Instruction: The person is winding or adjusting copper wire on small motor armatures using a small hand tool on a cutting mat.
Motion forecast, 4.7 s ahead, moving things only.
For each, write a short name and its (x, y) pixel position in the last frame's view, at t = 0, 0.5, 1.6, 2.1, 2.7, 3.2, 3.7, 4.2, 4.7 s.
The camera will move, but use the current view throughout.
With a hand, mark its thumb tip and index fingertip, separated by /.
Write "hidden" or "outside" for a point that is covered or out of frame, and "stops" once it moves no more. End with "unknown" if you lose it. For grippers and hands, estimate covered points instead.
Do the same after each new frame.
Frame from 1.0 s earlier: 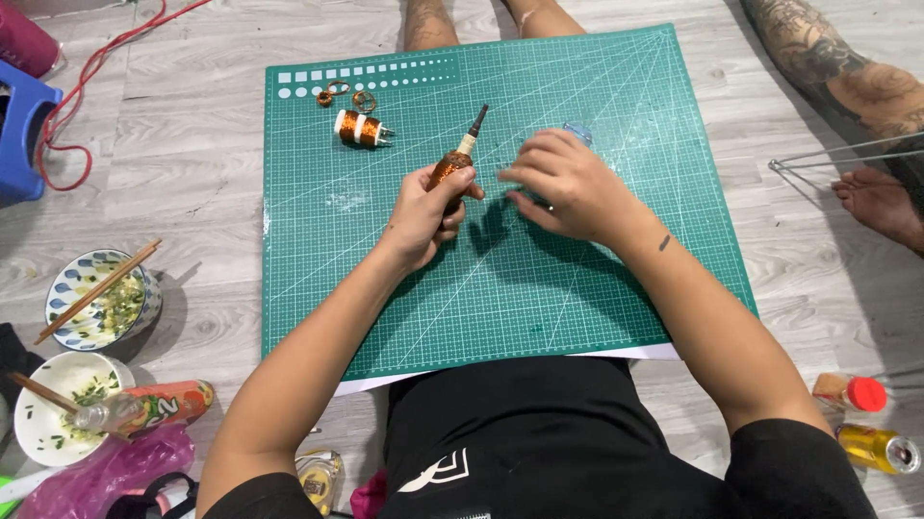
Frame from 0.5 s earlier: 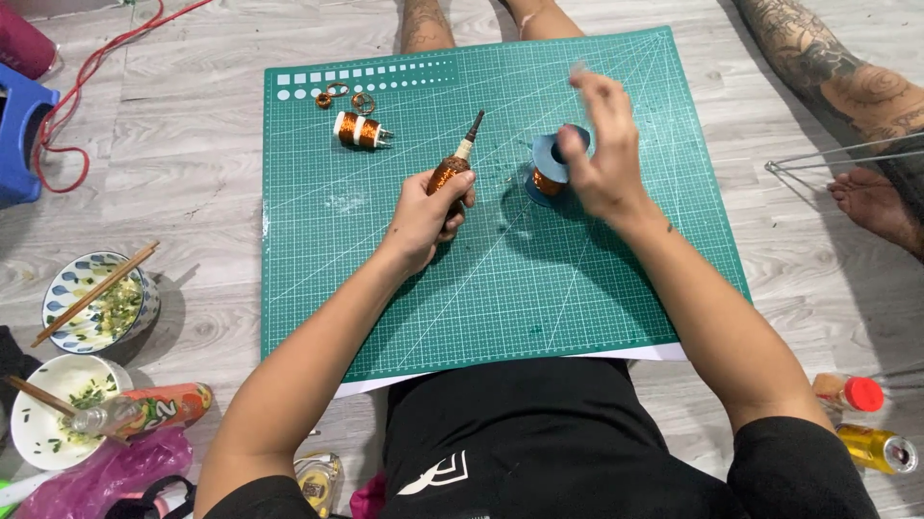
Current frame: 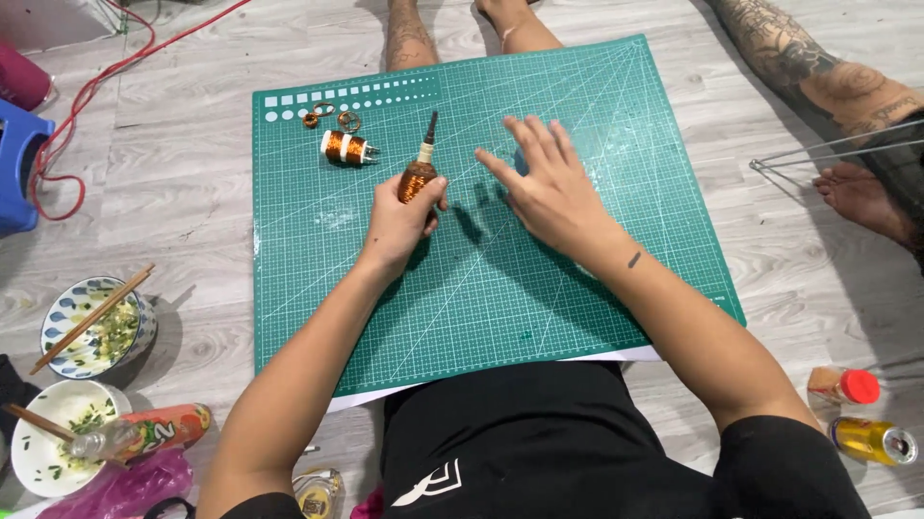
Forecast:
copper-wound motor armature with long shaft: (419, 177) (410, 174) (424, 177) (427, 179) (433, 186) (435, 187) (437, 189) (418, 177) (405, 169)
blue spool of copper wire: (528, 164) (540, 161) (547, 163) (546, 164) (537, 162) (540, 160) (541, 162) (543, 162) (555, 158)
left hand: (441, 176)/(440, 195) (434, 176)/(431, 189) (448, 185)/(439, 195) (452, 189)/(445, 193) (459, 197)/(446, 198) (460, 199)/(448, 199) (461, 201)/(448, 200) (445, 184)/(436, 188) (432, 172)/(423, 183)
right hand: (512, 192)/(481, 150) (529, 190)/(535, 89) (530, 174)/(541, 93) (584, 103)/(593, 66) (507, 177)/(498, 139) (523, 176)/(517, 142) (523, 181)/(515, 144) (528, 173)/(524, 108) (557, 170)/(540, 111)

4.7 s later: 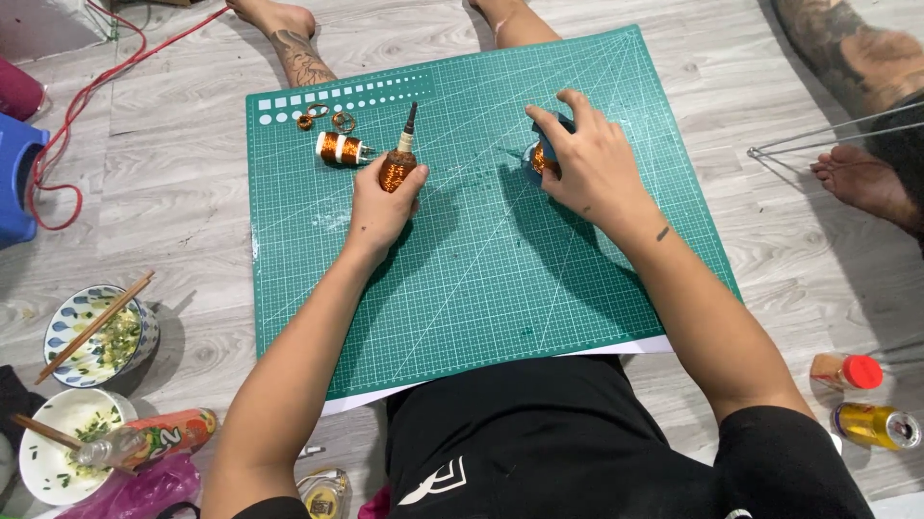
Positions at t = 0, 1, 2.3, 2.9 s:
copper-wound motor armature with long shaft: (399, 167) (446, 213) (455, 202) (451, 192)
left hand: (425, 170)/(416, 181) (478, 223)/(462, 197) (472, 218)/(444, 181) (463, 199)/(461, 185)
right hand: (552, 163)/(532, 104) (475, 215)/(478, 214) (480, 212)/(480, 210) (482, 211)/(477, 205)

